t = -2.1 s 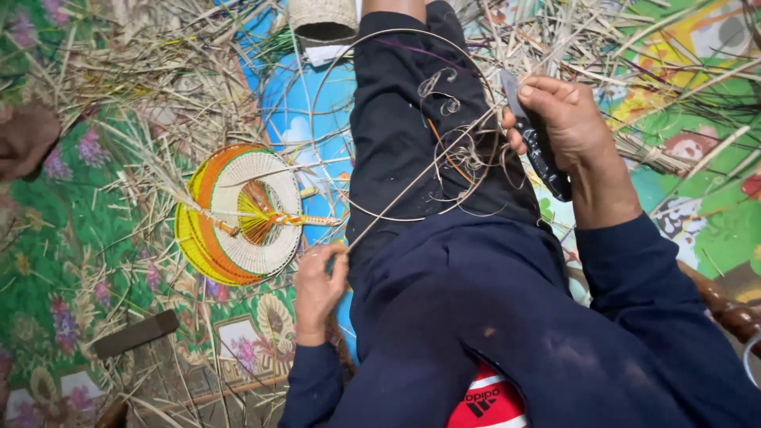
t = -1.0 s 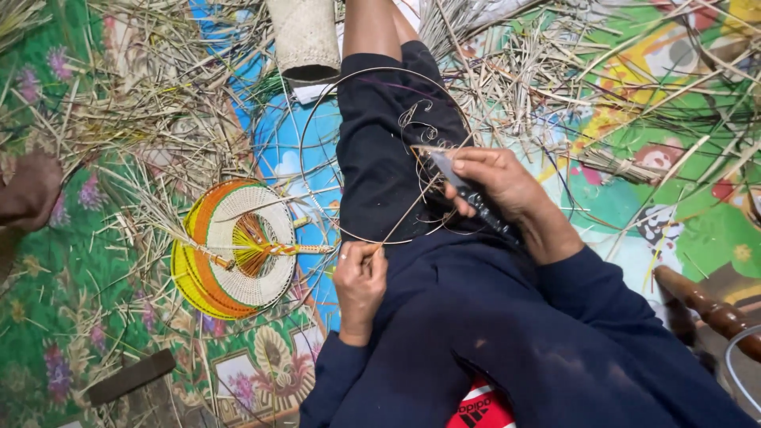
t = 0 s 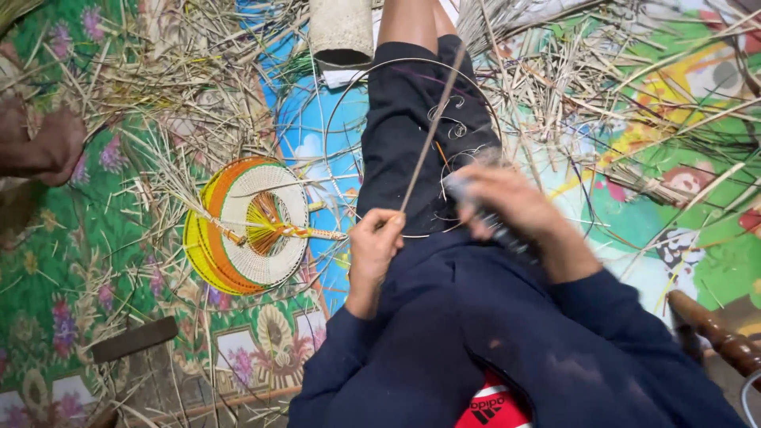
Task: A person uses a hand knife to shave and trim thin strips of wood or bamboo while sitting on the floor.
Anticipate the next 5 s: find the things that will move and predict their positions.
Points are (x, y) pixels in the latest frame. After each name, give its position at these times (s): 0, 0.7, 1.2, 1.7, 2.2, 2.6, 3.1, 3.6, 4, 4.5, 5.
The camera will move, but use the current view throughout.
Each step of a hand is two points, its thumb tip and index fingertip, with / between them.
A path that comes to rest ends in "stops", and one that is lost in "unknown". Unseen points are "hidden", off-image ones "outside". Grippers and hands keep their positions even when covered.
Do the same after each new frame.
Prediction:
black-handled knife: (487, 216) (493, 205) (553, 173) (576, 186) (469, 221) (532, 190) (481, 218) (490, 209) (535, 182) (650, 135) (472, 231)
thin bamboo strip: (433, 128) (454, 193) (440, 206) (241, 198) (403, 209) (493, 173) (458, 176) (478, 171) (478, 185) (427, 173) (473, 148)
left hand: (399, 219)/(401, 218) (408, 249)/(409, 246) (363, 275)/(365, 269) (221, 209)/(208, 205) (433, 196)/(446, 190) (420, 219)/(426, 201) (431, 214)/(435, 209) (434, 224)/(437, 220) (404, 254)/(410, 248) (361, 263)/(365, 257) (434, 213)/(437, 212)
right hand: (473, 186)/(455, 177) (484, 174)/(467, 167) (554, 125)/(546, 121) (587, 138)/(575, 125) (463, 190)/(449, 177) (535, 148)/(523, 144) (468, 188)/(457, 184) (483, 182)/(473, 183) (529, 150)/(525, 153) (681, 82)/(673, 76) (454, 203)/(434, 199)

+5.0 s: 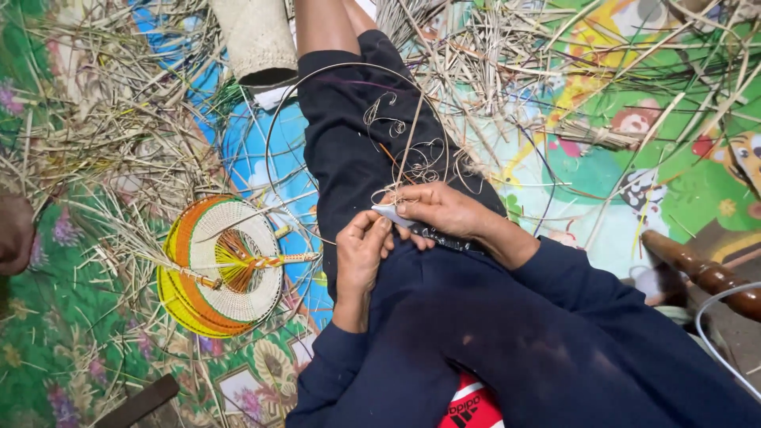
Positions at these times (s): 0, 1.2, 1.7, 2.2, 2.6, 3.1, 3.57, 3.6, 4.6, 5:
black-handled knife: (426, 231) (428, 236) (455, 195) (498, 149) (462, 201) (431, 233) (456, 201) (459, 198) (418, 238) (438, 221)
thin bamboo strip: (408, 147) (418, 170) (423, 189) (423, 191) (393, 170) (418, 181) (423, 190) (424, 190) (405, 168) (408, 185)
left hand: (387, 219)/(391, 218) (390, 237)/(394, 232) (378, 270)/(383, 266) (357, 291)/(360, 287) (368, 254)/(371, 250) (386, 249)/(391, 245) (373, 279)/(377, 276) (372, 280)/(376, 277) (378, 230)/(380, 225) (374, 234)/(376, 233)
right hand: (401, 207)/(381, 207) (410, 218)/(394, 218) (440, 174)/(425, 170) (485, 117)/(480, 119) (443, 162)/(429, 199) (414, 214)/(396, 215) (443, 176)/(423, 177) (445, 172)/(426, 172) (399, 216)/(384, 213) (417, 188)/(405, 186)

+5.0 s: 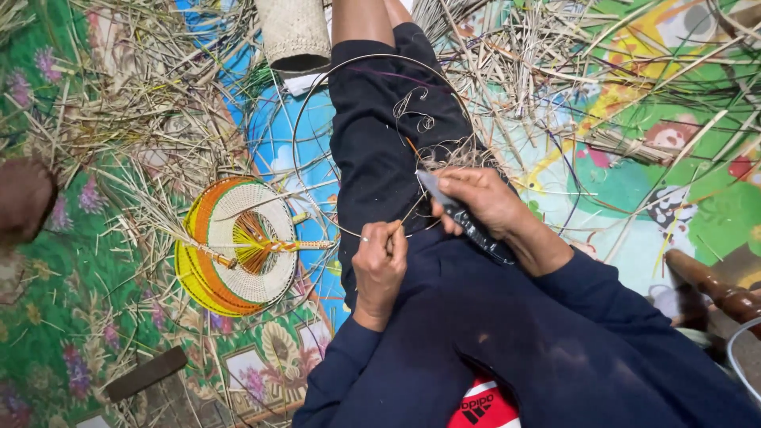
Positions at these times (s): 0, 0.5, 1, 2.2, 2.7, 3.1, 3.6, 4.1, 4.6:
black-handled knife: (463, 219) (497, 190) (568, 138) (468, 199) (511, 160) (570, 123) (453, 234) (485, 194) (524, 151)
thin bamboo strip: (436, 180) (435, 190) (384, 201) (437, 172) (441, 179) (415, 185) (442, 155) (449, 170) (450, 171)
left hand: (398, 226)/(400, 224) (376, 248)/(380, 247) (342, 264)/(342, 261) (396, 239)/(396, 237) (373, 270)/(372, 268) (362, 266)/(361, 266) (414, 217)/(416, 215) (408, 234)/(411, 231) (372, 270)/(373, 273)
right hand: (445, 183)/(432, 180) (482, 150)/(473, 153) (560, 88)/(564, 92) (453, 166)/(442, 162) (496, 120)/(487, 117) (580, 72)/(567, 71) (432, 208)/(414, 197) (466, 161)/(453, 159) (506, 110)/(499, 115)

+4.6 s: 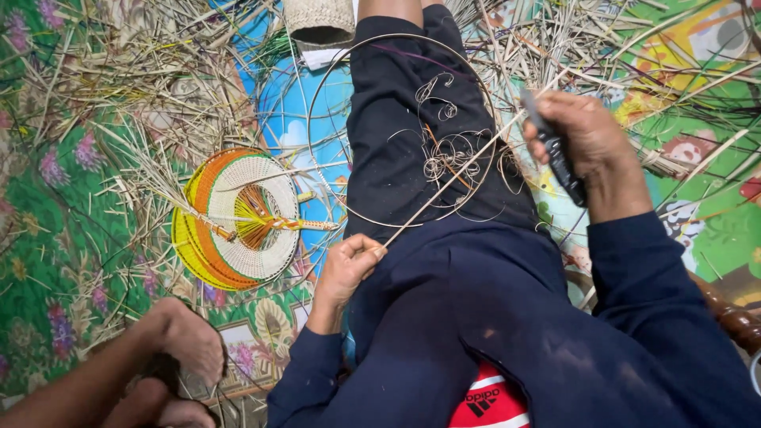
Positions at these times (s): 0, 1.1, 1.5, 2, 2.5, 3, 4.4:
black-handled knife: (552, 147) (482, 203) (526, 167) (631, 121) (477, 201) (540, 156) (516, 167)
thin bamboo strip: (472, 160) (462, 160) (466, 168) (280, 188) (436, 127) (495, 148) (480, 152)
left hand: (379, 254)/(380, 257) (417, 225)/(420, 221) (389, 256)/(390, 253) (282, 236)/(283, 231) (404, 152)/(408, 152) (435, 194)/(445, 167) (412, 234)/(416, 231)
right hand: (539, 103)/(531, 107) (468, 171)/(455, 168) (516, 131)/(506, 127) (661, 57)/(646, 57) (468, 172)/(449, 139) (544, 109)/(537, 113) (506, 133)/(501, 136)

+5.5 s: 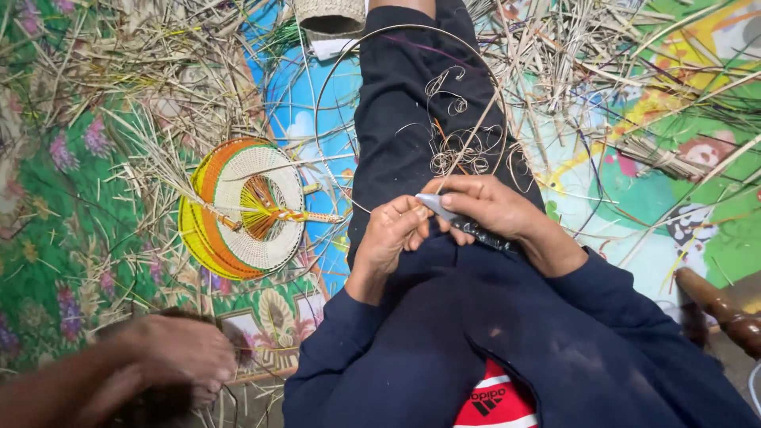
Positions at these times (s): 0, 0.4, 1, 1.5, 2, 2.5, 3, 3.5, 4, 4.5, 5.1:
black-handled knife: (464, 222) (489, 206) (514, 180) (634, 104) (471, 209) (477, 202) (489, 197) (496, 191) (536, 168) (686, 109) (470, 210)
thin bamboo strip: (467, 143) (481, 161) (478, 169) (501, 138) (456, 127) (459, 155) (463, 158) (470, 155) (480, 158) (421, 120) (460, 149)
left hand: (423, 210)/(427, 211) (424, 228)/(428, 227) (406, 248)/(411, 246) (384, 244)/(391, 240) (412, 198)/(412, 193) (415, 205)/(416, 202) (420, 206)/(421, 202) (417, 213)/(416, 211) (406, 223)/(407, 223) (373, 224)/(374, 220) (417, 207)/(420, 204)
right hand: (448, 199)/(425, 187) (477, 182)/(457, 179) (503, 152)/(486, 152) (651, 43)/(640, 38) (452, 177)/(436, 164) (462, 168)/(447, 156) (474, 160)/(458, 153) (482, 155)/(464, 149) (528, 127)/(519, 132) (720, 46)/(712, 28) (452, 175)/(437, 173)

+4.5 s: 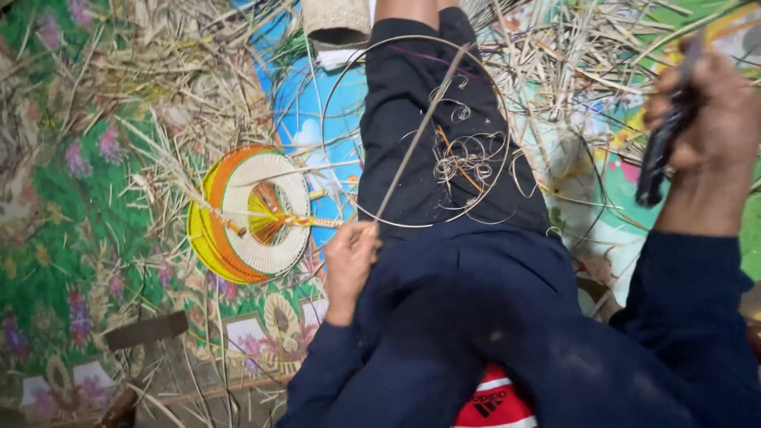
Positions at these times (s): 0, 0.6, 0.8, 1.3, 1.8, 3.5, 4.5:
black-handled knife: (671, 121) (467, 220) (484, 202) (521, 169) (706, 101) (614, 153) (549, 177)
thin bamboo strip: (419, 134) (457, 161) (458, 168) (469, 166) (413, 156) hidden (503, 158)
left hand: (373, 235)/(374, 231) (415, 218)/(418, 215) (414, 223)/(414, 221) (398, 239)/(398, 238) (359, 246)/(359, 244) (145, 234)/(154, 241) (424, 210)/(428, 190)
right hand: (699, 63)/(691, 46) (449, 187)/(434, 185) (470, 168)/(459, 167) (512, 130)/(503, 131) (745, 33)/(739, 15) (629, 99)/(623, 101) (552, 131)/(543, 134)

